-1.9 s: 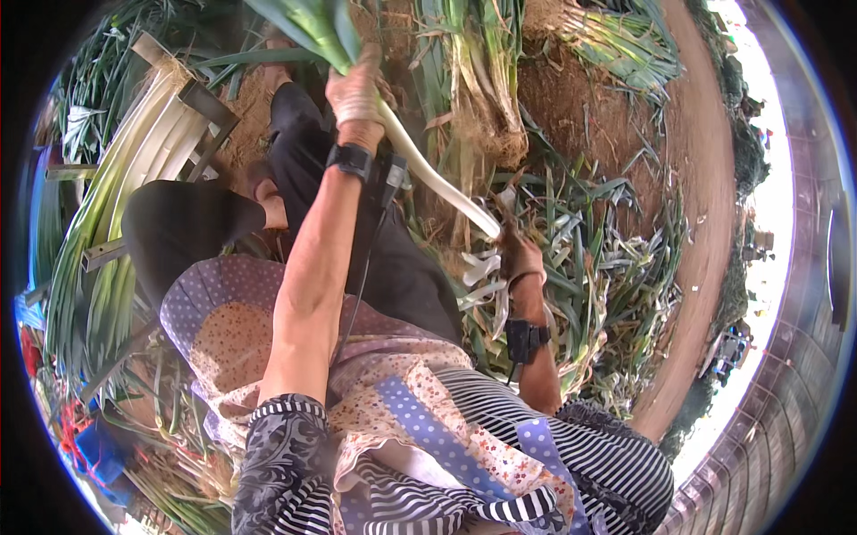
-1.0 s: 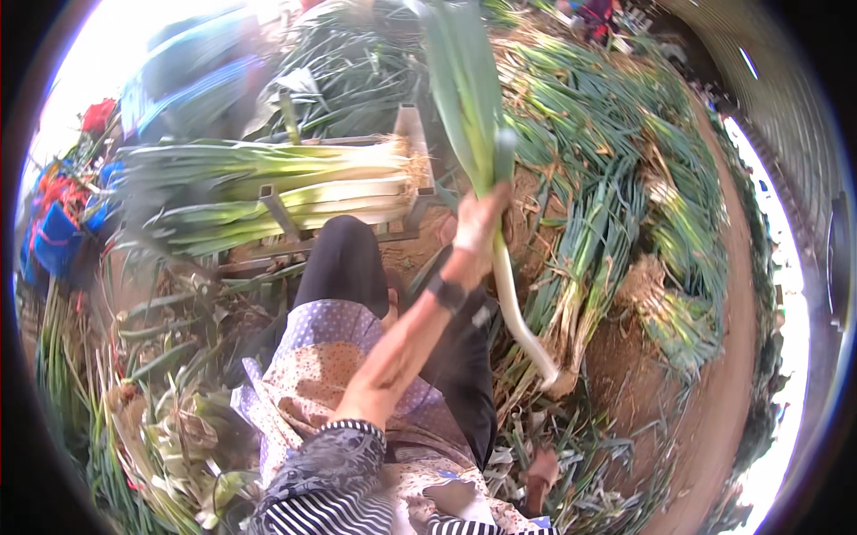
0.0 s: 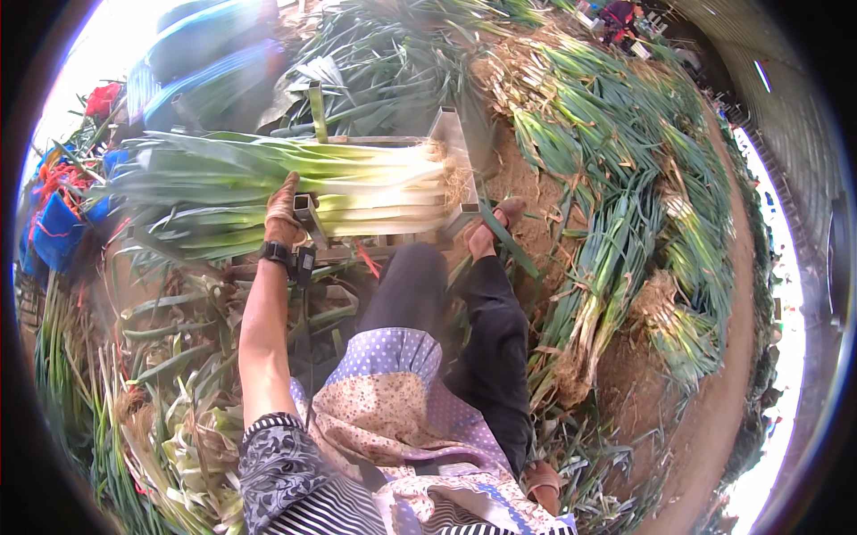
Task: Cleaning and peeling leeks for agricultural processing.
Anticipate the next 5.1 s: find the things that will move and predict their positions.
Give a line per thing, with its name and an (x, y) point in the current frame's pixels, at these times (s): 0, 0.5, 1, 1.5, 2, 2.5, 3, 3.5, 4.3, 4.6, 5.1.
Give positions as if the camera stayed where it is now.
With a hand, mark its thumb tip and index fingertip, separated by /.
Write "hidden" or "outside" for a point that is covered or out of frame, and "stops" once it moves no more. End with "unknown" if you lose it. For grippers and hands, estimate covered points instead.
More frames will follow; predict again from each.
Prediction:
thick leek with broad leaves: hidden hidden hidden hidden hidden hidden hidden hidden hidden (587, 301) (591, 337)
left hand: (297, 169)/(302, 180) (303, 172)/(305, 186) (306, 187)/(304, 173) (269, 176)/(279, 167) (343, 211)/(349, 192) (350, 193)/(340, 191) (500, 180)/(490, 183) (609, 308)/(608, 314) (570, 308)/(568, 316) (568, 310)/(567, 318) (581, 334)/(569, 332)
right hand: (524, 466)/(534, 466) (524, 469)/(531, 463) (515, 478)/(519, 477) (487, 475)/(490, 474) (475, 483)/(480, 488) (493, 467)/(497, 473) (508, 410)/(513, 408) (487, 522)/(487, 519) (571, 364)/(578, 365) (565, 367)/(568, 370) (574, 421)/(582, 432)

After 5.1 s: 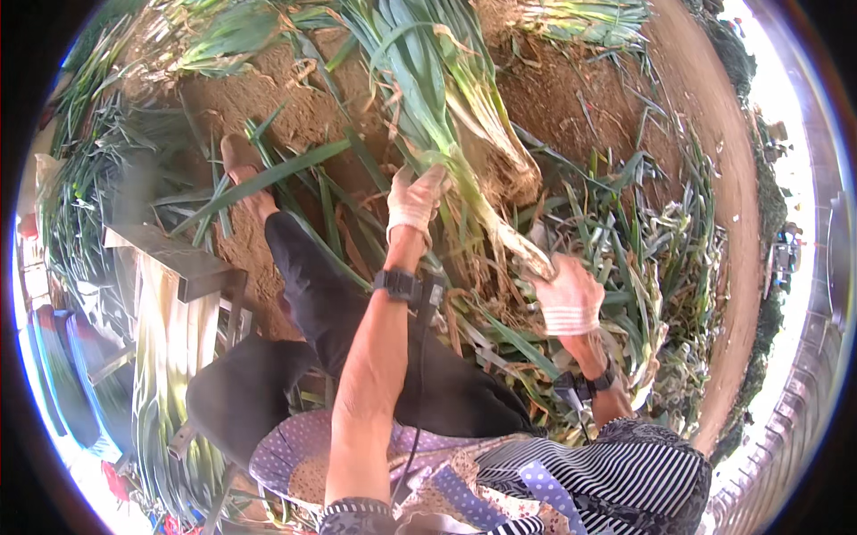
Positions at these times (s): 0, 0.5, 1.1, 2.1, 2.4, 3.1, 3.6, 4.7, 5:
thick leek with broad leaves: (449, 154) (474, 175) (461, 225) (393, 231) (379, 238) (384, 182) (375, 165) (381, 208) (378, 218)
left hand: (434, 165)/(424, 168) (529, 279)/(529, 281) (451, 171)/(464, 177) (306, 164)/(359, 176) (293, 164)/(341, 160) (372, 156)/(374, 159) (411, 172)/(388, 163) (304, 179)/(356, 173) (291, 230)/(348, 189)
right hand: (531, 271)/(555, 270) (558, 286)/(569, 283) (541, 381)/(566, 360) (556, 361)/(563, 349) (618, 414)/(625, 410) (500, 306)/(522, 287) (496, 291)/(514, 285) (522, 293)/(550, 260) (415, 207)/(427, 189)

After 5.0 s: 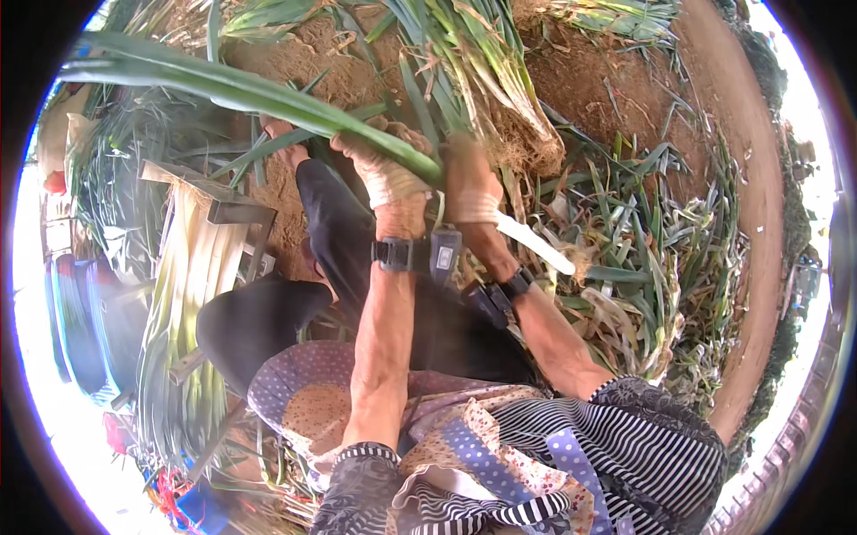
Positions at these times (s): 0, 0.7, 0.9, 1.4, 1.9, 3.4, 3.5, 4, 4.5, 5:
thick leek with broad leaves: (408, 158) (415, 176) (429, 196) (413, 192) (402, 188) (397, 171) (399, 164) (390, 167) stops
left hand: (328, 149)/(384, 125) (365, 131)/(386, 132) (365, 129)/(383, 131) (303, 138)/(360, 126) (287, 158)/(347, 126) (304, 137)/(365, 128) (344, 126)/(399, 130) (330, 122)/(386, 113) (326, 134)/(380, 123) (327, 130)/(386, 119)
right hand: (444, 157)/(457, 143) (468, 214)/(459, 197) (481, 232)/(460, 228) (564, 334)/(570, 337) (634, 368)/(637, 368) (489, 276)/(510, 268) (488, 272)/(505, 268) (500, 256)/(514, 232) (449, 190)/(448, 177) (467, 195)/(466, 182)

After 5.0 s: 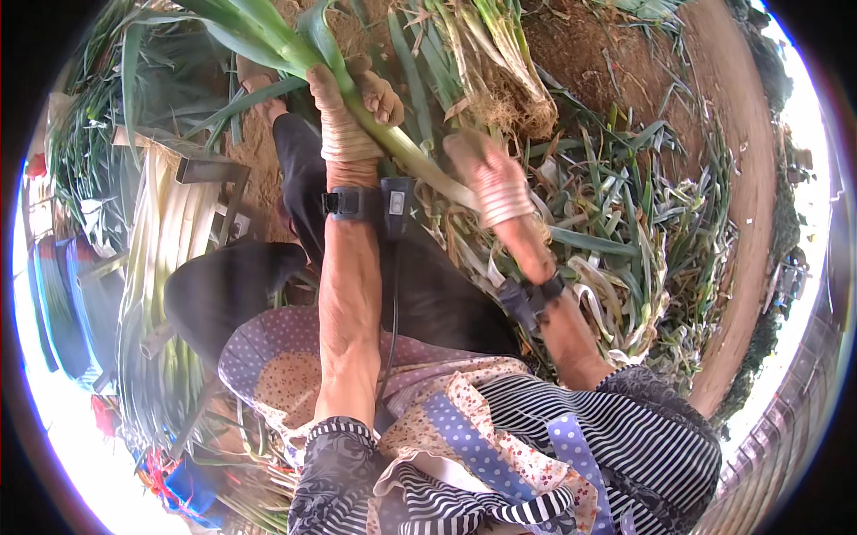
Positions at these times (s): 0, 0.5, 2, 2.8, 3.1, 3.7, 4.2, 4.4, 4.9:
thick leek with broad leaves: (368, 120) (370, 121) (372, 134) (371, 149) (370, 154) (368, 144) (357, 131) (343, 128) (61, 297)
left hand: (305, 74)/(370, 66) (310, 89)/(373, 75) (260, 100)/(351, 86) (260, 98)/(337, 90) (247, 107)/(314, 100) (281, 80)/(327, 79) (259, 91)/(302, 95) (248, 95)/(291, 92) unknown
right hand: (455, 150)/(454, 137) (446, 117)/(453, 121) (543, 226)/(544, 237) (576, 283)/(581, 283) (558, 236)/(563, 218) (534, 285)/(533, 278) (610, 296)/(621, 279) (591, 240)/(619, 210) (368, 140)/(357, 97)

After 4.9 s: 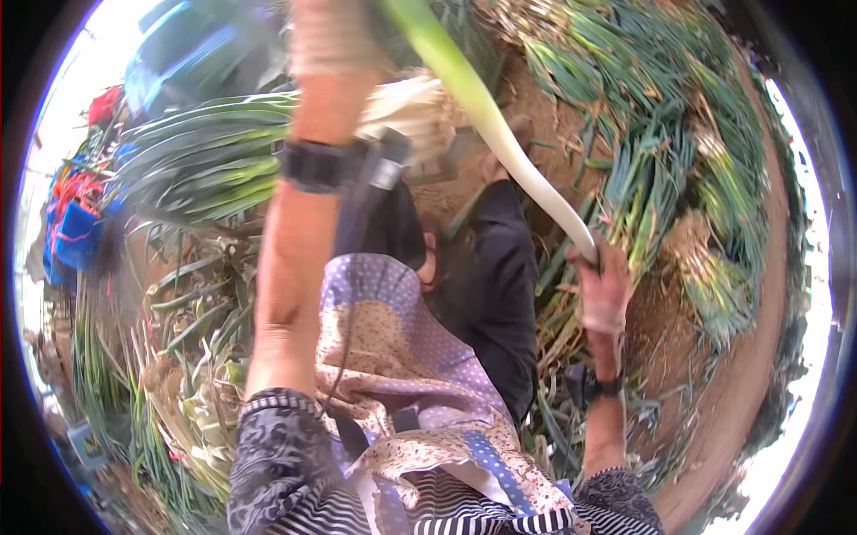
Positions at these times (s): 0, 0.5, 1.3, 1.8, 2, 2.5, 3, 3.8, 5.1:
thick leek with broad leaves: (428, 40) (239, 72) (286, 102) (296, 106) (296, 107) (293, 110) (294, 117) hidden hidden
left hand: outside (139, 81)/(162, 83) (278, 105)/(271, 90) (223, 133)/(201, 128) (229, 138)/(210, 130) (247, 140)/(227, 129) (244, 156)/(216, 130) (475, 116)/(490, 106) (591, 256)/(578, 268)
right hand: (572, 259)/(592, 237) (426, 74)/(439, 60) (436, 105)/(438, 93) (432, 102)/(440, 95) (431, 101)/(438, 93) (403, 97)/(413, 94) (415, 81)/(428, 77) (550, 407)/(538, 416) (581, 348)/(579, 357)

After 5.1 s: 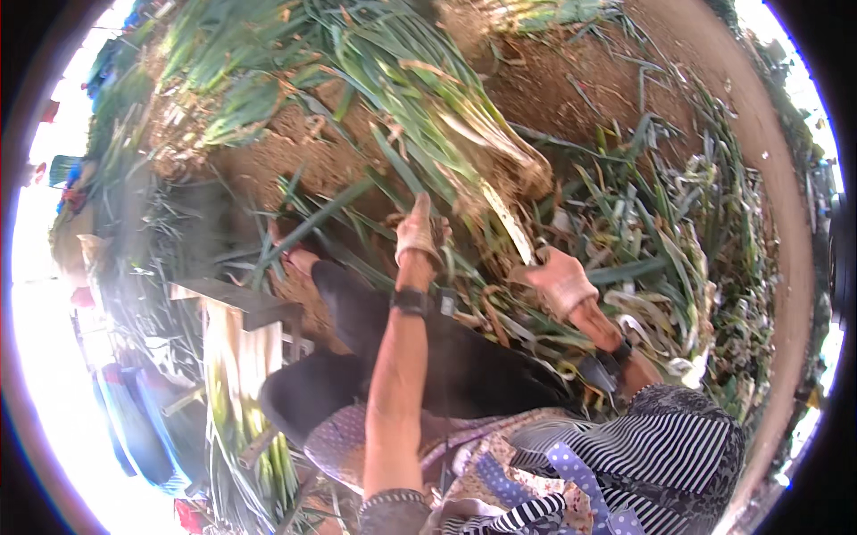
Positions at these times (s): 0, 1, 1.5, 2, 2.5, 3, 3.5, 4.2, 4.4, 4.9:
slender leek with green leaves: (449, 150) (489, 210) (475, 220) (412, 233) (409, 243) (405, 243) (403, 234) (419, 251) (414, 250) (382, 254)
left hand: (423, 192)/(434, 206) (461, 190)/(474, 207) (452, 200)/(458, 193) (387, 216)/(398, 213) (357, 219)/(373, 219) (358, 229)/(382, 217) (365, 219)/(375, 213) (347, 232)/(361, 217) (367, 233)/(370, 222) (340, 252)/(339, 253)
right hand: (512, 273)/(529, 261) (594, 373)/(606, 345) (581, 318)/(587, 300) (511, 198)/(504, 206) (635, 316)/(636, 311) (536, 248)/(536, 219) (515, 292)/(514, 296) (635, 303)/(639, 301) (527, 264)/(530, 222) (557, 309)/(552, 308)

